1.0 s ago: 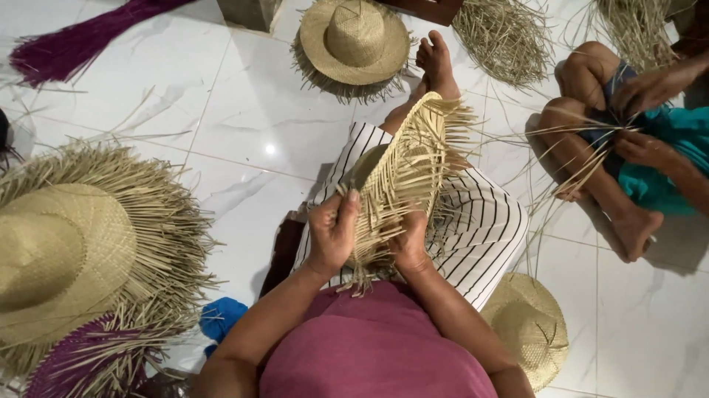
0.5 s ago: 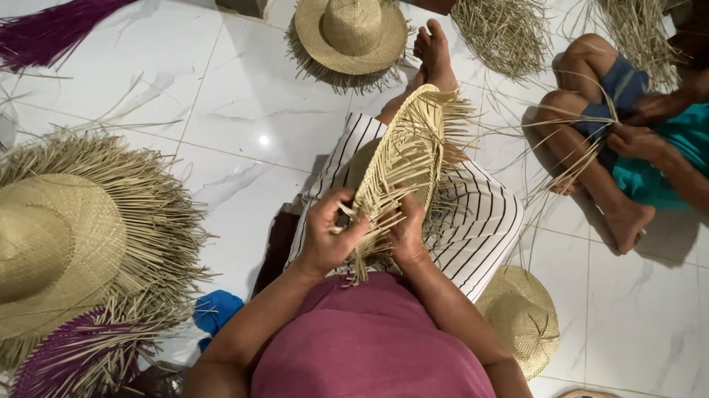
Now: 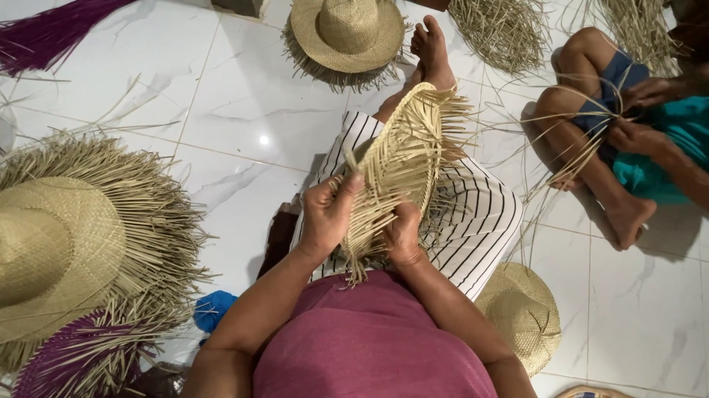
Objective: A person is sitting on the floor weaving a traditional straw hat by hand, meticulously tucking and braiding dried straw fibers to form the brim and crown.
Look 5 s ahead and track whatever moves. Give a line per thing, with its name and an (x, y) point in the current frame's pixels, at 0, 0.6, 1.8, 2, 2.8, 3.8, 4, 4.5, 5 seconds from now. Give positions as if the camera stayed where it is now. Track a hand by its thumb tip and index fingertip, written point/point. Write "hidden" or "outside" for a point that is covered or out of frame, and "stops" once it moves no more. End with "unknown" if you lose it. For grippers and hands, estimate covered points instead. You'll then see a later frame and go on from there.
left hand: (356, 174)/(353, 206) (359, 193)/(357, 198) (355, 188)/(348, 220) (357, 189)/(355, 220) (366, 192)/(364, 200) (357, 174)/(352, 208) (365, 183)/(360, 206) (360, 176)/(358, 189) (348, 191)/(352, 214)
right hand: (381, 197)/(385, 178) (379, 202)/(381, 208) (380, 206)/(374, 197) (384, 201)/(373, 189) (381, 204)/(375, 199) (382, 210)/(373, 199) (379, 207)/(372, 199) (381, 190)/(379, 202) (392, 192)/(389, 174)

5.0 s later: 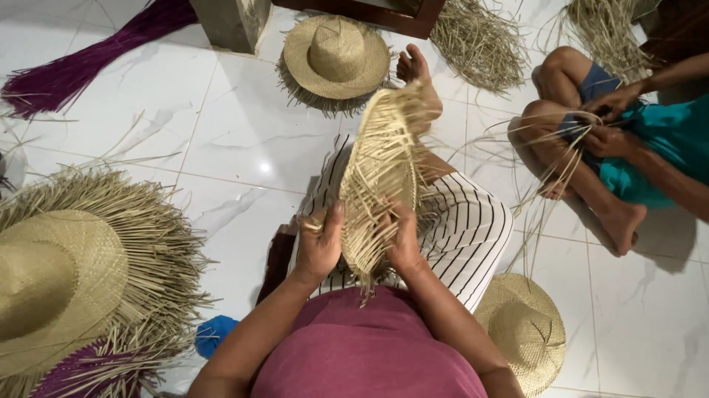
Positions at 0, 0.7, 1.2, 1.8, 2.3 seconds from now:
left hand: (337, 209)/(343, 231) (340, 198)/(340, 215) (335, 186)/(334, 224) (334, 183)/(332, 197) (331, 214)/(343, 227)
right hand: (381, 208)/(378, 191) (360, 220)/(366, 188) (365, 220)/(363, 207) (359, 221)/(357, 212) (373, 194)/(360, 188)

